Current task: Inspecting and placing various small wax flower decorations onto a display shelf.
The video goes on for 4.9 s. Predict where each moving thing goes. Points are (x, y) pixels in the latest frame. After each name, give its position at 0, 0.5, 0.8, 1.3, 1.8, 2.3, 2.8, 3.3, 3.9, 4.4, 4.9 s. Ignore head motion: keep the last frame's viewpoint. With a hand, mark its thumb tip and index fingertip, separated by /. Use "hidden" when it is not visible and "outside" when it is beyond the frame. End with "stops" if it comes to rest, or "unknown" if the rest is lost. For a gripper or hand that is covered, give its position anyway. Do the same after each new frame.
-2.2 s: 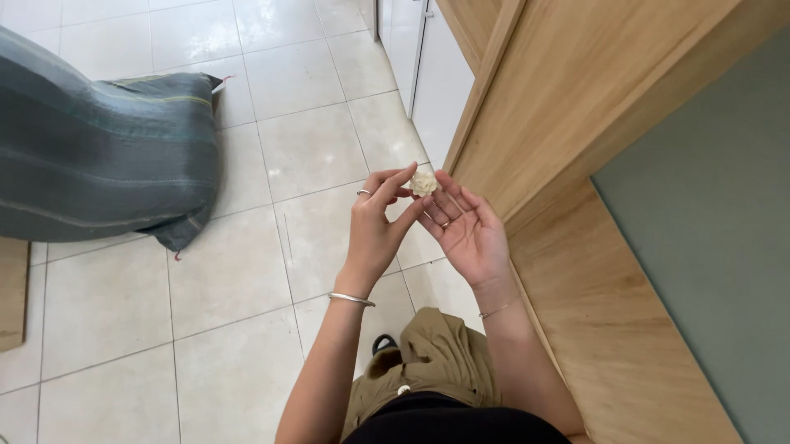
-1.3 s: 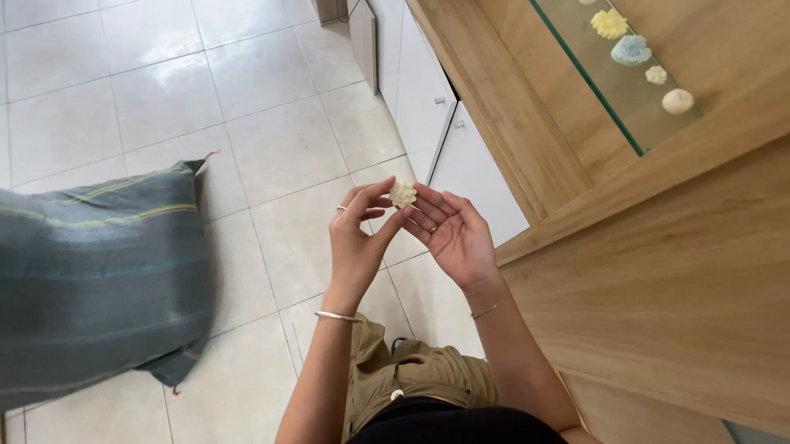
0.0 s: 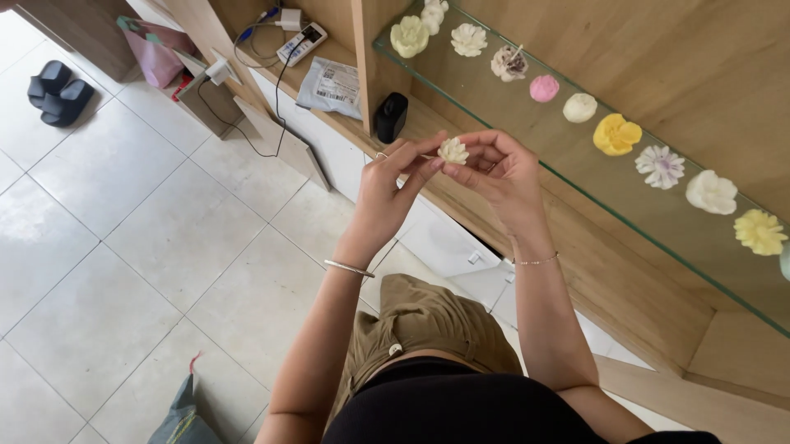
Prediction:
small cream wax flower: (453, 150) (441, 82) (440, 54) (449, 56) (449, 56) (449, 56) hidden hidden hidden hidden hidden
left hand: (440, 162)/(444, 134) (414, 87)/(422, 67) (373, 106)/(382, 102) (377, 98)/(386, 96) (420, 153)/(427, 157) (532, 375)/(540, 385) outside outside outside outside outside
right hand: (451, 167)/(460, 140) (430, 93)/(451, 71) (428, 59)/(451, 48) (428, 63)/(458, 42) (480, 174)/(493, 167) (553, 416)/(564, 413) outside outside outside outside outside

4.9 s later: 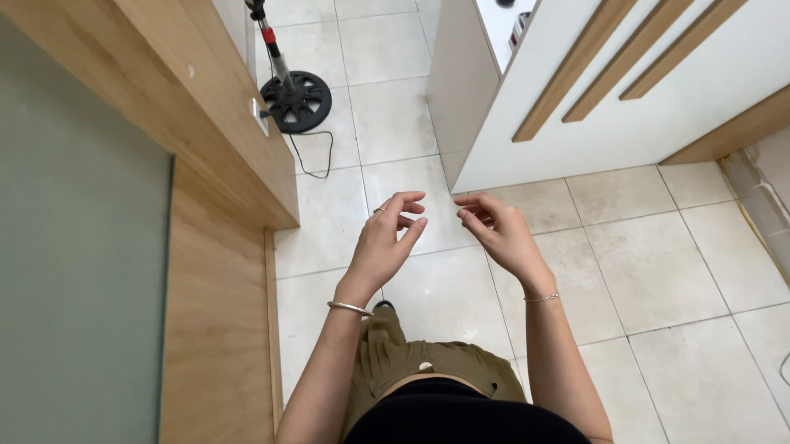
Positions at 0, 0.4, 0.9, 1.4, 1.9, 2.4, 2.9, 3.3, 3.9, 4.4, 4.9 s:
left hand: (424, 221)/(421, 198) (398, 89)/(399, 78) outside outside outside outside outside outside outside outside outside
right hand: (461, 212)/(458, 203) (437, 88)/(435, 87) outside outside outside outside outside outside outside outside outside

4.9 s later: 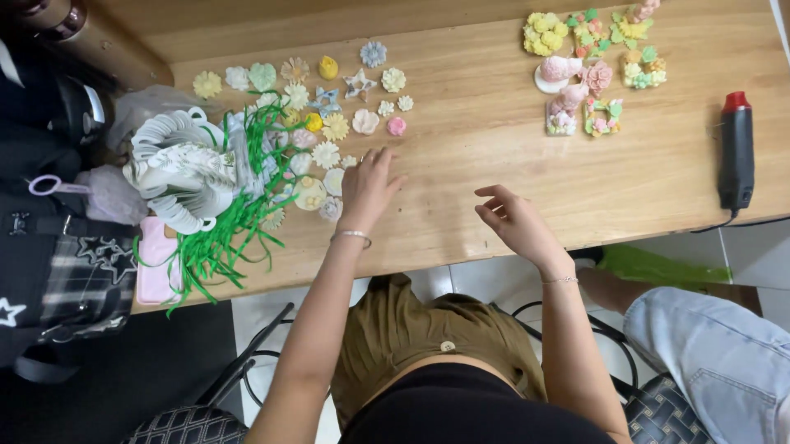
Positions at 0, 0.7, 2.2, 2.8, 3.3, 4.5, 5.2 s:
pink wax rose: (396, 126) hidden (511, 105) (506, 109) (524, 111) (515, 121) (521, 122)
left hand: (403, 180)/(393, 157) (399, 142)/(394, 118) (555, 121)/(528, 75) (536, 124)/(512, 87) (540, 133)/(522, 90) (500, 106)/(532, 121) (549, 149)/(529, 74)
right hand: (479, 208)/(480, 193) (485, 195)/(483, 182) (565, 115)/(516, 94) (568, 119)/(522, 88) (582, 121)/(549, 85) (544, 125)/(528, 114) (557, 112)/(531, 111)

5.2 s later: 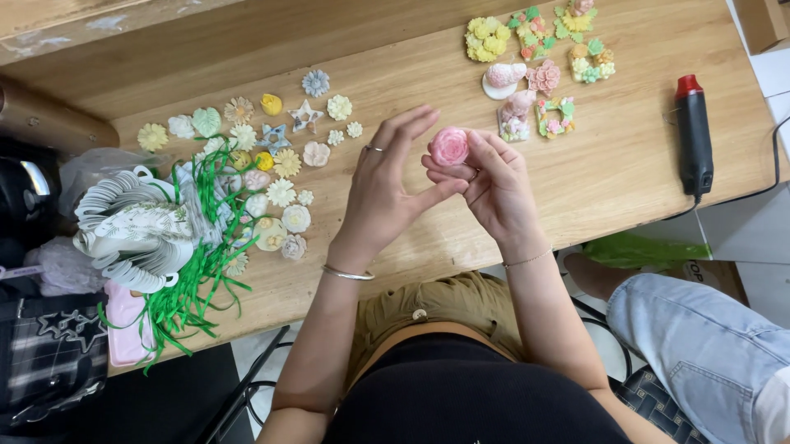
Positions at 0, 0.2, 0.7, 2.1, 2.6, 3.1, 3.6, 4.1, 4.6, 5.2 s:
pink wax rose: (451, 146) (443, 152) (434, 144) (444, 142) (441, 136) (455, 134) (446, 140) (437, 134) (472, 140) (473, 141)
left hand: (465, 184)/(432, 113) (460, 175)/(443, 126) (472, 164)/(418, 130) (460, 170)/(447, 123) (452, 139)/(442, 124) (423, 130)/(427, 103) (453, 162)/(448, 119) (452, 154)/(422, 121) (487, 161)/(457, 124) (498, 172)/(454, 134)
right hand: (480, 136)/(456, 136) (476, 142)/(453, 139) (492, 145)/(445, 122) (480, 128)/(454, 125) (477, 132)/(446, 129) (483, 128)/(445, 122) (477, 137)/(454, 125) (503, 140)/(477, 115) (511, 142)/(470, 126) (518, 128)/(472, 118)

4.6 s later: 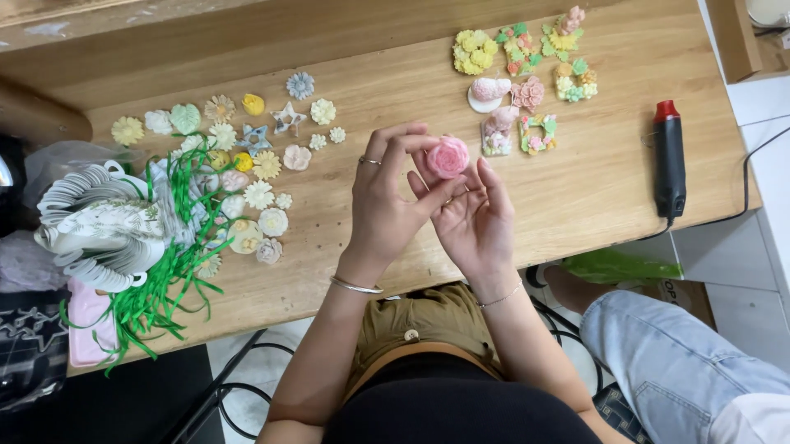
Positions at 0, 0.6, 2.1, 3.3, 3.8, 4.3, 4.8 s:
pink wax rose: (447, 157) (451, 156) outside outside outside outside outside
left hand: (460, 180)/(430, 142) (472, 190)/(430, 150) outside outside outside outside outside
right hand: (486, 161)/(447, 142) (496, 146)/(451, 133) outside outside outside outside outside

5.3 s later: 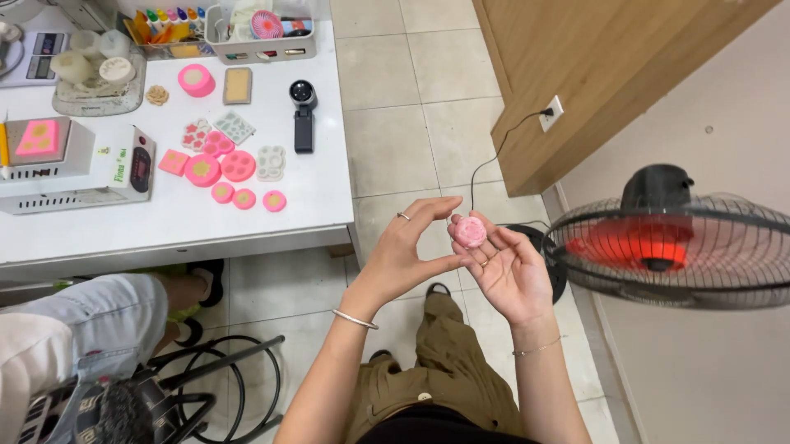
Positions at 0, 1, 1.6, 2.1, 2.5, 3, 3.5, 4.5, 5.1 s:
pink wax rose: (469, 232) outside outside outside outside outside outside outside outside
left hand: (467, 266)/(460, 201) outside outside outside outside outside outside outside outside
right hand: (505, 231)/(474, 215) outside outside outside outside outside outside outside outside

